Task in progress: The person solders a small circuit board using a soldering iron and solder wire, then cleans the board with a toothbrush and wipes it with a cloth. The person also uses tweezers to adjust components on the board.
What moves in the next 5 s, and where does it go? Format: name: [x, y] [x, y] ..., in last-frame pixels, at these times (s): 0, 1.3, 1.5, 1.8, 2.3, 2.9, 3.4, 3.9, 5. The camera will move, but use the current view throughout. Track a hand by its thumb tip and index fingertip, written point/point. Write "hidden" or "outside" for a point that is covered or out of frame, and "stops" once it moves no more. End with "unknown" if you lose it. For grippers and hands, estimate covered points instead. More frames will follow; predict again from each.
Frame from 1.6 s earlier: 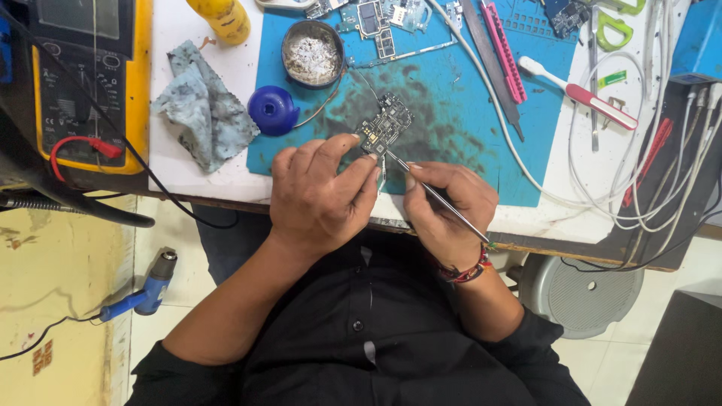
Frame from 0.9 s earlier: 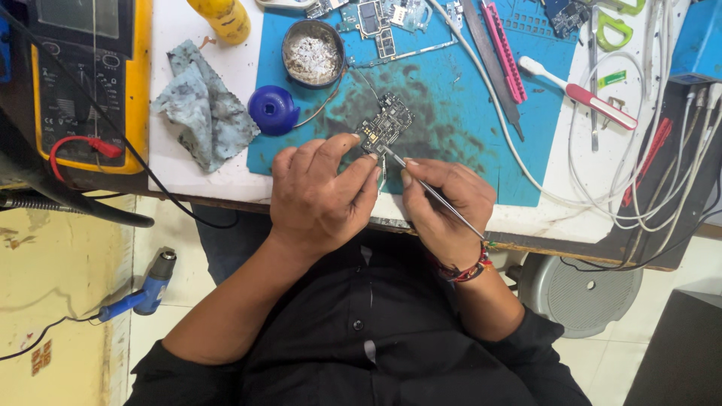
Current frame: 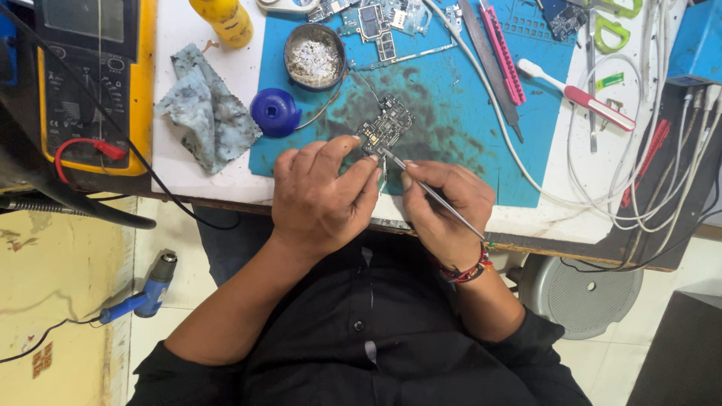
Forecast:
metal tweezers: [435, 195] hidden hidden [454, 110] [432, 192] [433, 197] [432, 199] [432, 195] [378, 28]

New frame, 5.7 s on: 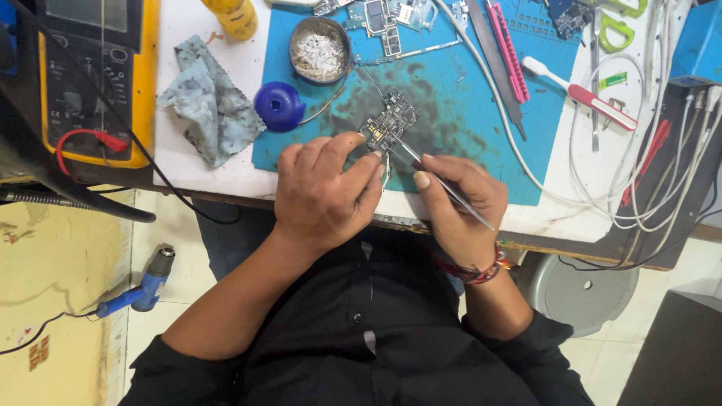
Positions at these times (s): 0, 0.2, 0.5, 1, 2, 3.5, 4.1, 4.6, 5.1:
right hand: [423, 178]/[428, 159] [421, 179]/[424, 168] [423, 179]/[426, 170] [422, 178]/[427, 171] [430, 174]/[433, 171] stops

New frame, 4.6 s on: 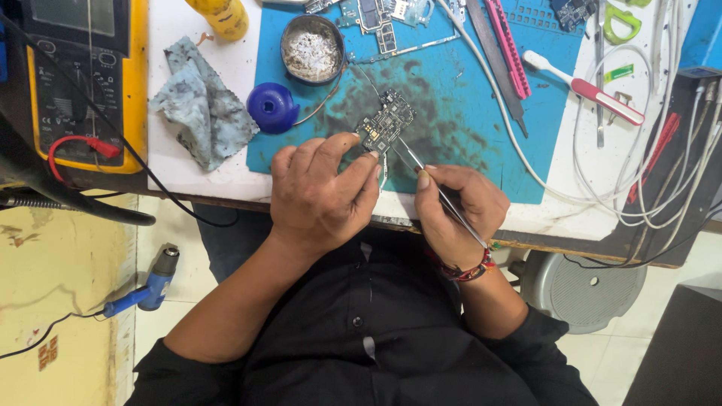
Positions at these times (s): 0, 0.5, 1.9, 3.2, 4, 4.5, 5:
metal tweezers: [443, 196] [443, 197] [448, 196] [489, 83] stops
round blue spool of solder wick: [272, 107] [272, 107] [272, 107] [271, 120] [280, 139] [282, 147] [342, 317]
left hand: [375, 170]/[370, 158] [376, 169]/[371, 157] [375, 168]/[370, 156] [308, 131]/[258, 98] [309, 145]/[264, 113] [297, 143]/[272, 118] [361, 314]/[364, 310]
right hand: [426, 174]/[432, 171] [424, 175]/[431, 172] [433, 174]/[438, 171] [445, 150]/[469, 129] unknown

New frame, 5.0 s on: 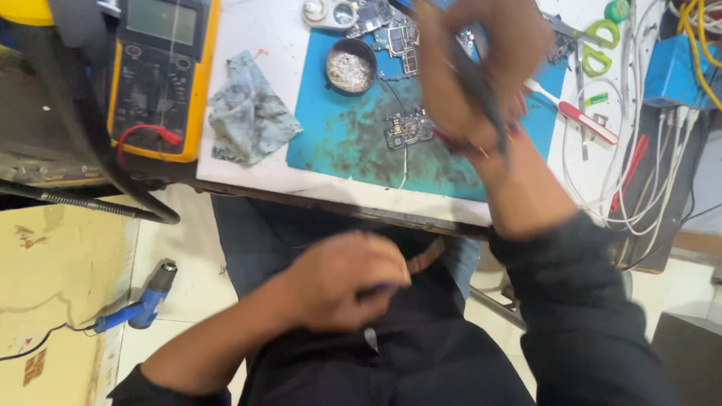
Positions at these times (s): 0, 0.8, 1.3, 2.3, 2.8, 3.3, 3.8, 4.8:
round blue spool of solder wick: [375, 292] [353, 178] [360, 181] [352, 164] [360, 156] [360, 156] hidden hidden
gray soldering iron: [472, 81] [470, 205] [451, 219] [448, 220] stops
left hand: [391, 290]/[398, 279] [364, 182]/[371, 161] [368, 184]/[376, 162] [368, 170]/[371, 138] [392, 174]/[386, 156] [387, 173]/[384, 156] [390, 173]/[384, 156] [383, 167]/[377, 168]
right hand: [428, 8]/[441, 13] [453, 184]/[463, 169] [426, 195]/[441, 190] [420, 190]/[432, 184] stops

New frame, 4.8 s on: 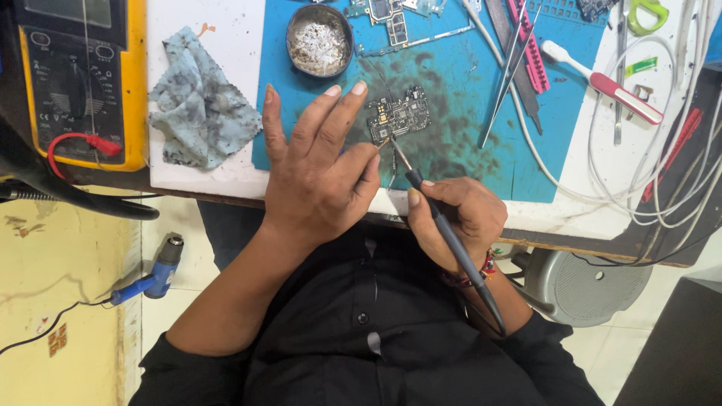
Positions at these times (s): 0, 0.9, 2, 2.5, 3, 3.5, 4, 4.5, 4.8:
left hand: [372, 158]/[364, 160] [370, 156]/[361, 160] [368, 156]/[362, 156] [371, 155]/[362, 158] [380, 161]/[374, 139] stops

